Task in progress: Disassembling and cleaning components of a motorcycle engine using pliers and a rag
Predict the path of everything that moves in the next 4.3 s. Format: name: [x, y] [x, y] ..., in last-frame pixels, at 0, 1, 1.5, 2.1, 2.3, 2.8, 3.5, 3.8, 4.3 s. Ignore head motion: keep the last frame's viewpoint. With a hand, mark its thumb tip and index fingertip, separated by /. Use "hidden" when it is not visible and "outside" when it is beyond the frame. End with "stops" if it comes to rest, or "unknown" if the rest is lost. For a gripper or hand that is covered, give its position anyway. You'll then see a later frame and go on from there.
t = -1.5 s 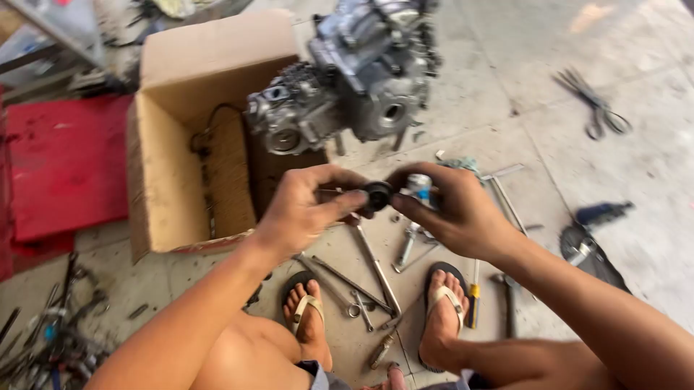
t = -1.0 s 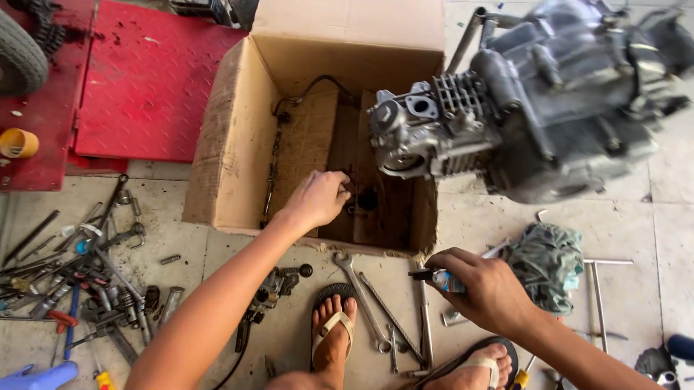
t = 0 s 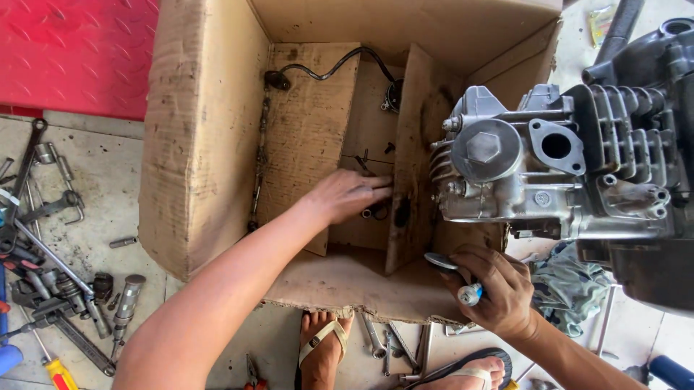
round metal engine cap: [440, 261] [403, 267] [433, 262] outside outside outside outside outside outside
small blue sealant tube: [471, 294] [423, 290] [451, 285] outside outside outside outside outside outside
open cardboard box: [342, 157] [327, 144] hidden hidden hidden hidden hidden hidden hidden
left hand: [369, 190]/[387, 185] [368, 216]/[368, 211] [343, 218]/[354, 212] outside outside outside outside outside outside
right hand: [452, 273]/[459, 256] [425, 304]/[422, 260] [454, 294]/[449, 263] outside outside outside outside outside outside

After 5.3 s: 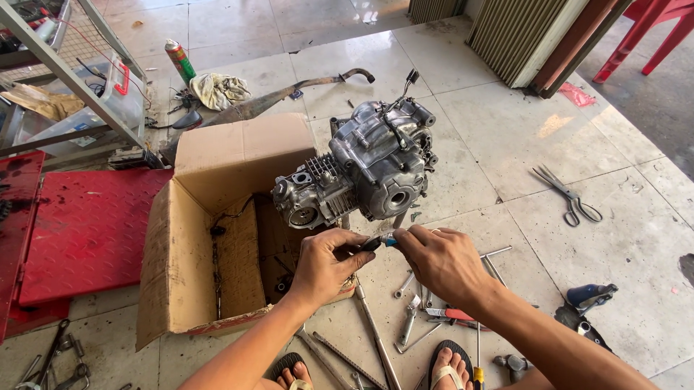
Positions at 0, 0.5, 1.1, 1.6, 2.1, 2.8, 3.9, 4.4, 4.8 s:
round metal engine cap: [369, 246] [366, 237] [360, 243] [359, 242] [359, 241] [357, 245] stops
small blue sealant tube: [389, 241] [388, 236] [382, 239] [381, 239] [379, 239] stops
left hand: [373, 256]/[369, 245] [369, 248]/[360, 236] [369, 249]/[370, 237] [367, 249]/[363, 239] stops
right hand: [399, 241]/[399, 238] [401, 238]/[398, 238] [402, 240]/[390, 236] [405, 242]/[388, 233] [401, 239]/[389, 236] [392, 239]/[388, 241] stops

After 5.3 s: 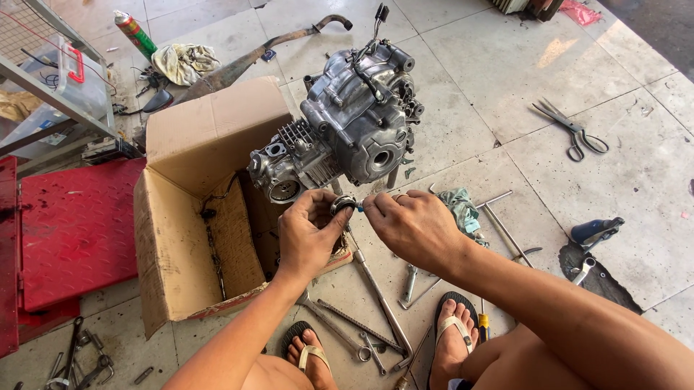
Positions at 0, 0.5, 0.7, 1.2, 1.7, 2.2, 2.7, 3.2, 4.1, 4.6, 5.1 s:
round metal engine cap: [344, 206] [343, 210] [344, 210] [342, 209] [342, 209] [341, 223] [351, 236] [372, 233] [359, 191] [364, 191] [371, 202]
small blue sealant tube: [361, 207] [358, 208] [360, 207] [361, 208] [361, 207] [448, 165] [480, 253] [501, 255] stops
left hand: [351, 213]/[338, 203] [353, 221]/[346, 208] [352, 218]/[344, 206] [351, 215]/[334, 202] [353, 217]/[336, 204] [353, 234]/[341, 215] [354, 246]/[348, 224] [373, 243]/[368, 207] [358, 195]/[364, 196] [362, 197]/[362, 198] [375, 211]/[369, 211]
right hand: [379, 203]/[379, 210] [375, 205]/[379, 216] [376, 204]/[379, 213] [376, 205]/[377, 210] [377, 205]/[378, 211] [448, 170]/[446, 162] [482, 261]/[483, 257] [394, 248]/[390, 238] [400, 255]/[393, 253] [380, 223]/[381, 210] [367, 221]/[374, 194]

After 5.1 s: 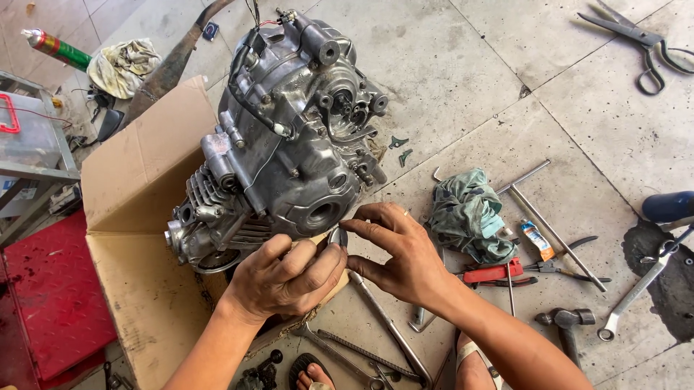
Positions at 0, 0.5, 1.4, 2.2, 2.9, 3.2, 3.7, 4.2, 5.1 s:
round metal engine cap: [338, 238] [342, 225] [327, 212] [331, 208] [334, 202] [332, 200] [334, 201] [309, 219] [309, 219]
long screwdriver with yellow and black handle: [512, 298] [512, 298] [512, 298] [544, 319] [494, 319] [468, 327] [437, 343] [448, 322] [447, 319]
left hand: [341, 256]/[337, 253] [311, 238]/[333, 236] [328, 213]/[275, 170] [350, 186]/[321, 193] [355, 185]/[345, 182] [357, 187]/[348, 179] [361, 186]/[352, 174] [428, 231]/[424, 233] [415, 218]/[419, 209]
right hand: [342, 258]/[342, 223] [347, 239]/[346, 208] [381, 220]/[378, 203] [542, 356]/[558, 323] [523, 342]/[525, 298] [523, 332]/[502, 307] [495, 355]/[472, 322] [511, 343]/[507, 297] [546, 333]/[546, 299]

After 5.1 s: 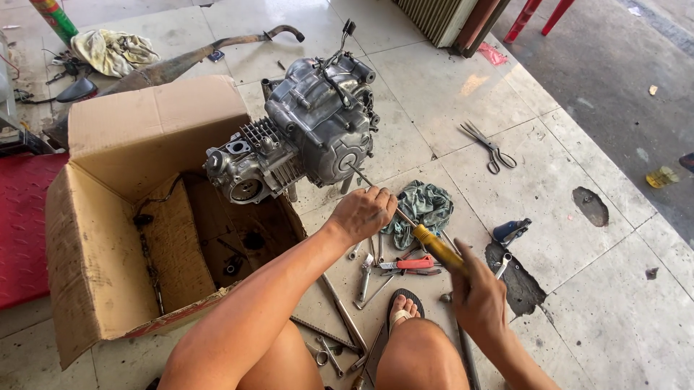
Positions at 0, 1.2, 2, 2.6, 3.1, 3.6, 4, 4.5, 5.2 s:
long screwdriver with yellow and black handle: [421, 232] [418, 238] [411, 234] [390, 222] [389, 205] [431, 264] [445, 308] [463, 241] [463, 241]
grey-green rag: [423, 211] [423, 211] [423, 211] [423, 211] [423, 211] [423, 211] [423, 211] [423, 192] [470, 170]
left hand: [384, 200]/[387, 196] [382, 194]/[382, 192] [381, 197]/[382, 191] [393, 203]/[393, 203] [392, 200]/[393, 200] [352, 180]/[361, 173] [334, 166]/[313, 116] [340, 152]/[327, 110] [405, 197]/[406, 186]
right hand: [454, 264]/[459, 240] [446, 270]/[451, 242] [435, 249]/[427, 229] [426, 243]/[420, 222] [425, 239]/[419, 221] [428, 285]/[433, 277] [434, 333]/[445, 329] [405, 229]/[419, 217] [522, 171]/[487, 155]

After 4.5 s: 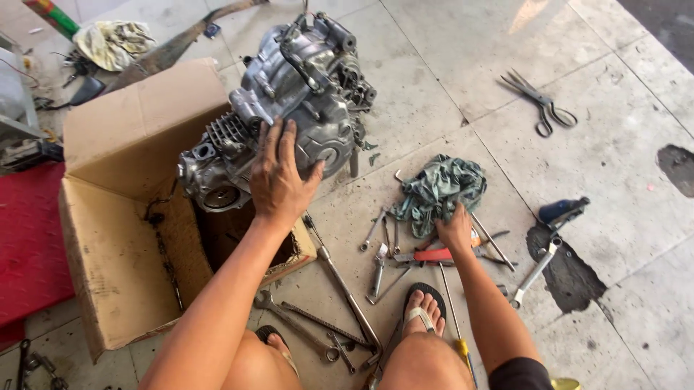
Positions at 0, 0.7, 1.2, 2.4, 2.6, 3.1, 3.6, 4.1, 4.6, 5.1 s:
grey-green rag: [441, 192] [427, 253] [425, 223] [276, 273] stops
open cardboard box: [179, 208] [179, 208] [179, 208] [179, 208] [203, 240] [235, 240] [240, 239] [235, 237] [232, 241] [219, 248]
left hand: [322, 167]/[293, 123] [409, 212]/[411, 196] [436, 208]/[430, 214] [207, 345]/[212, 331] [206, 373]/[203, 357] [151, 296]/[75, 292] [141, 310]/[85, 297] [142, 308]/[97, 308] [139, 311]/[95, 316] [139, 306]/[88, 311]
right hand: [437, 220]/[454, 204] [554, 207]/[497, 178] [456, 167]/[446, 161] [257, 287]/[254, 270] [252, 276]/[257, 265] [178, 348]/[170, 299] [262, 273]/[260, 273] [269, 243]/[257, 228] [243, 274]/[242, 266] [250, 294]/[258, 300]

